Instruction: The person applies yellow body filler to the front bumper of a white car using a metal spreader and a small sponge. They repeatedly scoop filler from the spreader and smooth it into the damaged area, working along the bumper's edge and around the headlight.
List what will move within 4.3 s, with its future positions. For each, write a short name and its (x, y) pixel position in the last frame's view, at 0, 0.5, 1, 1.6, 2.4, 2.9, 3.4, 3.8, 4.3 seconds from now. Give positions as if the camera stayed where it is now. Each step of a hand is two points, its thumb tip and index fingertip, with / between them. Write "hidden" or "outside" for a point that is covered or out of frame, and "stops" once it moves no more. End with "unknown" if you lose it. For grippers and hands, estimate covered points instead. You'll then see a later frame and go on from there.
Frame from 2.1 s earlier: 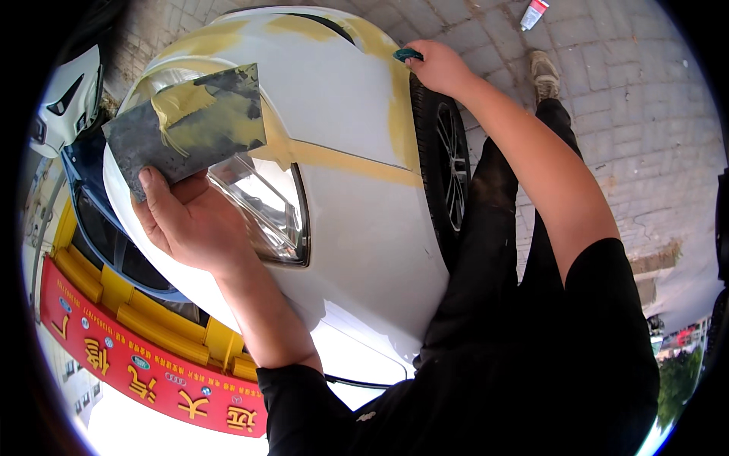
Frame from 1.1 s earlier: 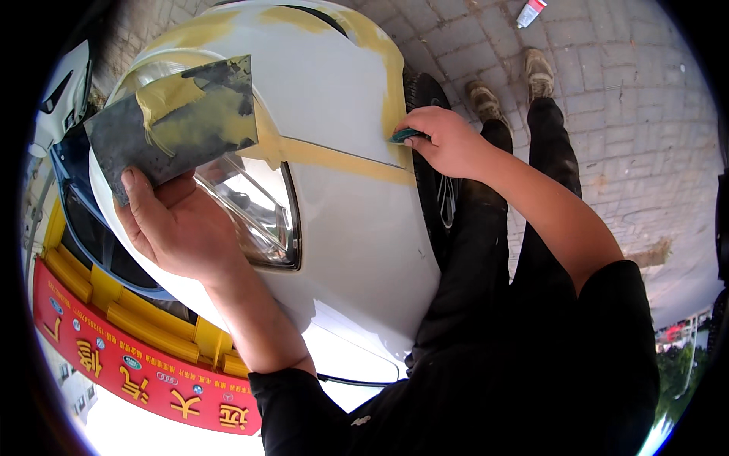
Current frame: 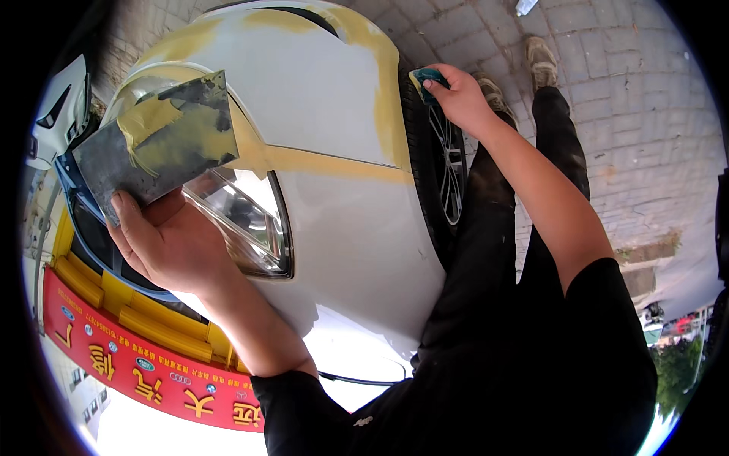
metal spreader plate with yellow filler: (160, 141) (160, 148) (165, 157) (163, 160) (167, 153) (165, 157) (166, 155) (163, 146) (474, 351)
small teal filler applicator: (427, 82) (408, 46) (405, 61) (404, 50) (423, 128) (403, 56) (415, 142) (450, 152) (586, 224)
left hand: (113, 212)/(117, 175) (117, 226)/(121, 179) (115, 230)/(117, 186) (115, 238)/(117, 188) (122, 225)/(122, 195) (115, 224)/(117, 180) (112, 222)/(114, 176) (122, 205)/(130, 175) (359, 378)/(392, 341)
right hand: (424, 83)/(421, 75) (404, 50)/(407, 42) (401, 64)/(402, 58) (402, 56)/(403, 51) (421, 122)/(412, 112) (402, 61)/(401, 56) (416, 148)/(408, 136) (453, 146)/(441, 138) (593, 239)/(596, 212)

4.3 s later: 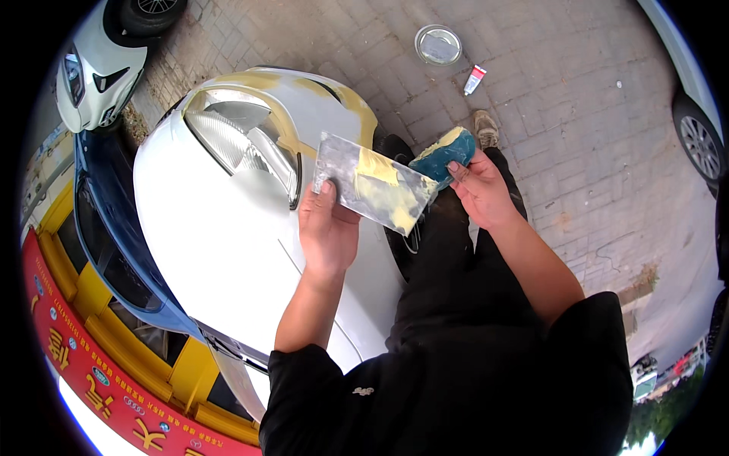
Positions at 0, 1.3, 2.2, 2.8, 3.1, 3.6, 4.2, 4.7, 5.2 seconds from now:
metal spreader plate with yellow filler: (372, 182) hidden hidden hidden hidden hidden (416, 72) (416, 27) (416, 25)
small teal filler applicator: (444, 157) (566, 447) hidden hidden hidden hidden (345, 32) (361, 24) (353, 27)
left hand: (320, 185)/(337, 163) outside unknown
right hand: (453, 166)/(449, 151) (621, 450)/(642, 429) unknown

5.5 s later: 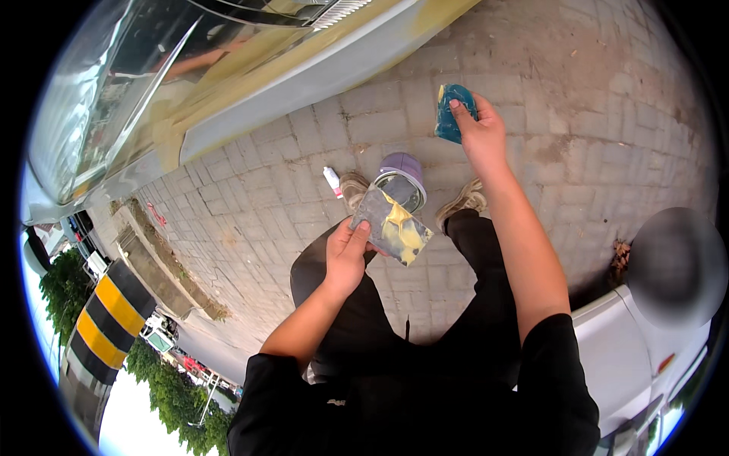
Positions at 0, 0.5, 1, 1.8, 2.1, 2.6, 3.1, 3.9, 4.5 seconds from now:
metal spreader plate with yellow filler: (391, 226) (381, 192) (369, 217) (352, 242) (349, 239) (341, 242) stops
small teal filler applicator: (454, 113) (407, 74) (370, 94) (378, 86) (385, 91) (387, 85) (382, 88) (393, 84) (400, 80)
left hand: (364, 224)/(377, 219) (353, 186)/(367, 181) (346, 214)/(360, 202) (331, 235)/(346, 227) (327, 233)/(347, 223) (323, 230)/(341, 226) stops
right hand: (452, 100)/(450, 95) (401, 74)/(410, 63) (366, 94)/(371, 83) (378, 87)/(379, 76) (378, 92)/(380, 81) (382, 84)/(382, 71) (377, 86)/(377, 76) (388, 82)/(385, 70) (396, 79)/(395, 66)

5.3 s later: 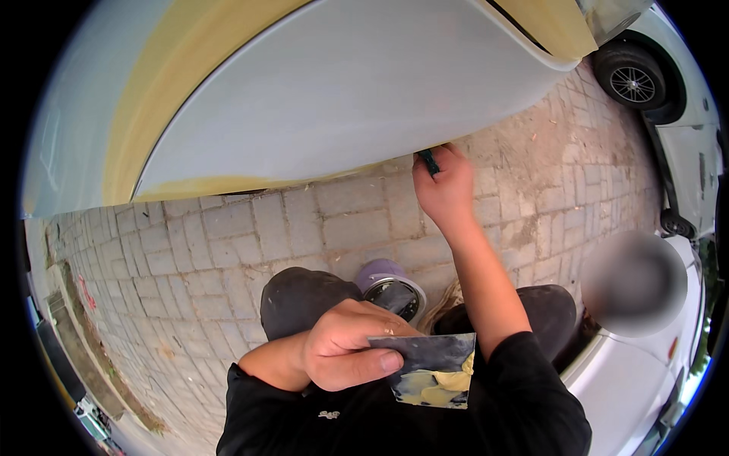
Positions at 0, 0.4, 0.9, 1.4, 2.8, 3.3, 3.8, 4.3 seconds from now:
small teal filler applicator: (428, 161) (415, 176) (396, 176) (407, 184) (383, 183) (428, 162) (412, 169) (403, 174)
left hand: (399, 362)/(412, 353) (398, 365)/(416, 351) (394, 371)/(412, 354) (392, 373)/(410, 354) (391, 374)/(411, 360) (393, 374)/(412, 359) (396, 374)/(418, 361) (401, 375)/(432, 362)
right hand: (423, 160)/(421, 152) (412, 168)/(410, 159) (401, 168)/(403, 158) (413, 176)/(412, 168) (381, 184)/(388, 170) (423, 161)/(425, 149) (406, 169)/(405, 155) (397, 174)/(395, 158)

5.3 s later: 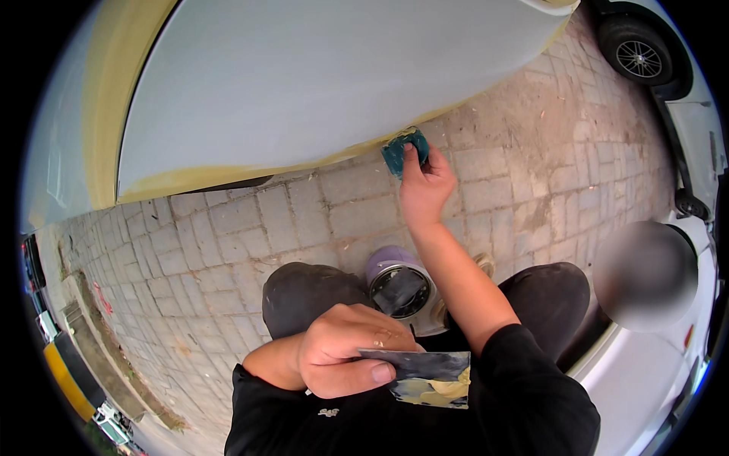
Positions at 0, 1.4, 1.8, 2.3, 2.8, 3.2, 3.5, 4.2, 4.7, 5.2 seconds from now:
metal spreader plate with yellow filler: (421, 376) (424, 379) (437, 373) (444, 370) (443, 372) (441, 373) (440, 374) (448, 375) stops
small teal filler applicator: (404, 152) (384, 184) (434, 136) (416, 139) (415, 144) (420, 137) (433, 125) (427, 128) (436, 123) (439, 116)
left hand: (389, 372)/(416, 355) (388, 374)/(408, 366) (402, 371)/(421, 365) (410, 369)/(432, 359) (411, 369)/(434, 362) (410, 369)/(431, 361) (409, 371)/(437, 360) (419, 375)/(440, 357) stops
right hand: (408, 147)/(410, 141) (395, 173)/(393, 173) (430, 134)/(433, 126) (412, 138)/(419, 124) (413, 139)/(419, 128) (414, 136)/(419, 124) (430, 125)/(432, 112) (426, 127)/(421, 114) (434, 122)/(429, 109) (447, 122)/(436, 109)

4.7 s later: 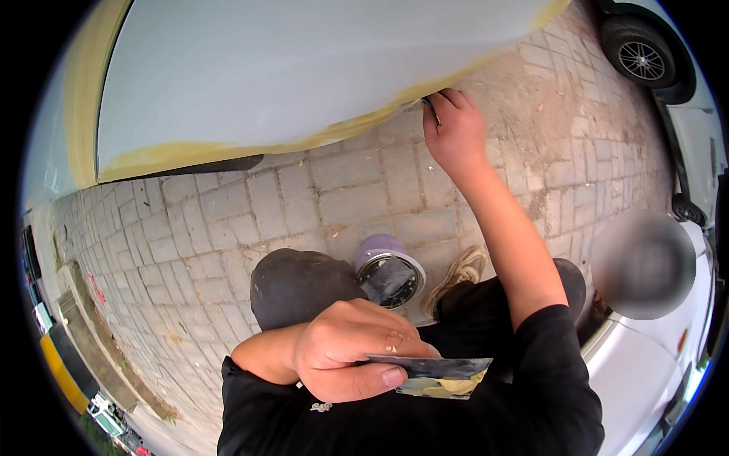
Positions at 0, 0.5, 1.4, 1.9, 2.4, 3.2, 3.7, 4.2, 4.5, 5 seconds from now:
metal spreader plate with yellow filler: (435, 375) (438, 371) (431, 372) (435, 373) (427, 245) (453, 276) (380, 211) (399, 222) (400, 222) (353, 211)
small teal filler applicator: (431, 108) (434, 102) (436, 107) (448, 115) (454, 163) (472, 234) (480, 224) (462, 230) (455, 230) (436, 247)
left hand: (400, 371)/(425, 357) (400, 367)/(426, 355) (392, 366)/(420, 353) (398, 368)/(422, 353) (364, 242)/(401, 226) (385, 277)/(416, 249) (337, 259)/(356, 227) (374, 264)/(384, 235) (378, 260)/(384, 228) (321, 267)/(319, 220)
right hand: (429, 107)/(424, 94) (443, 107)/(431, 94) (433, 105)/(431, 96) (442, 105)/(440, 100) (454, 171)/(446, 144) (439, 244)/(439, 208) (492, 229)/(493, 204) (476, 233)/(470, 223) (467, 235)/(464, 227) (454, 247)/(444, 233)

